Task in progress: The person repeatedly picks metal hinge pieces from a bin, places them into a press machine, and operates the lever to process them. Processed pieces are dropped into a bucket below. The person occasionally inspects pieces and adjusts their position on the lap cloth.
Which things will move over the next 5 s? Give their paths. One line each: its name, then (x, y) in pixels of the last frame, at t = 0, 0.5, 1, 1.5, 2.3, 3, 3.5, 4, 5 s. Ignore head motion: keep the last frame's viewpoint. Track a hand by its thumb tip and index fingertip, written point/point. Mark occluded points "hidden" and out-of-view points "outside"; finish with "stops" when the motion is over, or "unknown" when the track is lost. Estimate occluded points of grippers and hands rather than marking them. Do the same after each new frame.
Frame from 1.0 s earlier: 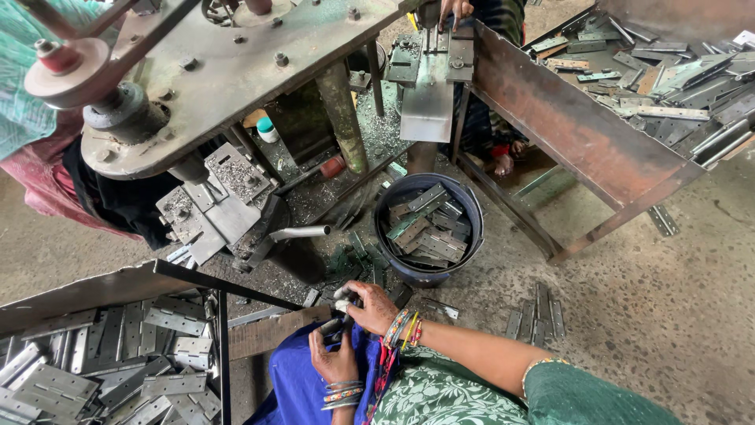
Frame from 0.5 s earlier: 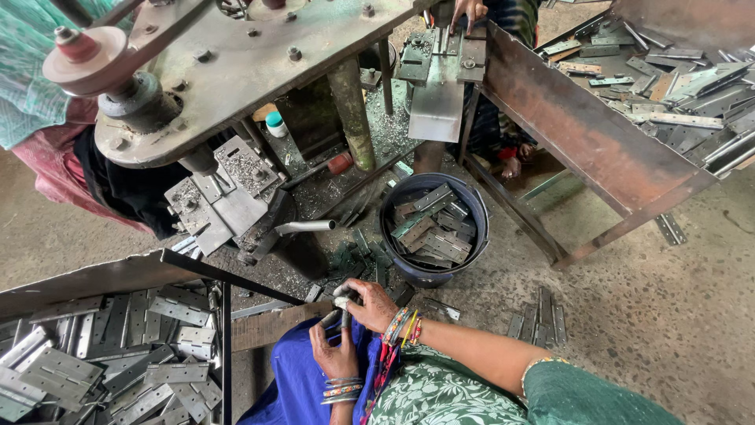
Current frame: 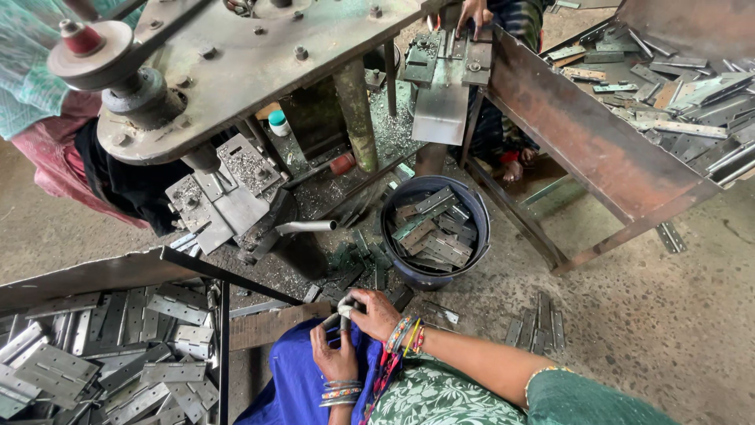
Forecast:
left hand: (342, 326)/(330, 322) (349, 333)/(336, 328) (347, 340)/(338, 335) (345, 334)/(336, 327) (345, 333)/(335, 321) (347, 329)/(334, 315) (307, 345)/(289, 345) (269, 412)/(260, 421) (263, 402)/(258, 417)
right hand: (344, 311)/(343, 306) (430, 322)/(377, 318) (437, 392)/(376, 385) (317, 394)/(327, 374) (328, 376)/(324, 365) (311, 414)/(289, 392) (321, 357)/(305, 347) (242, 380)/(229, 371) outside/(195, 423)

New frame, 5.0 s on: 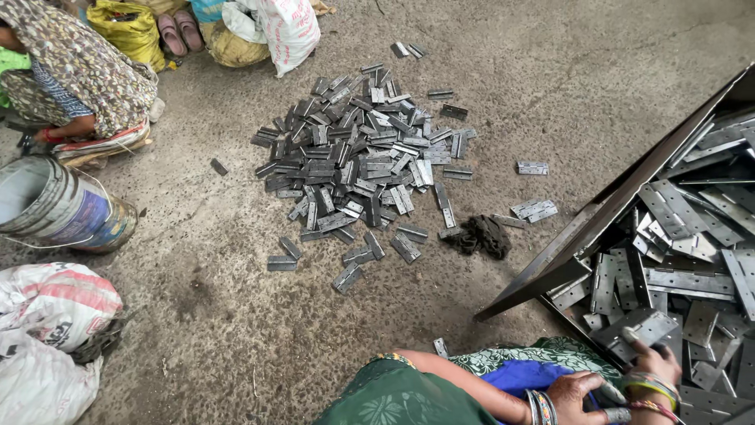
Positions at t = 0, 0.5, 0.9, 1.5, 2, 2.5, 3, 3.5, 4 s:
steel hinge piece: (637, 331) outside outside outside outside outside outside outside outside
left hand: (618, 418)/(605, 394) (592, 424)/(597, 418) (574, 412)/(579, 400) (608, 407)/(605, 391) outside outside outside outside outside
right hand: (636, 331)/(640, 334) outside outside outside outside outside outside outside outside

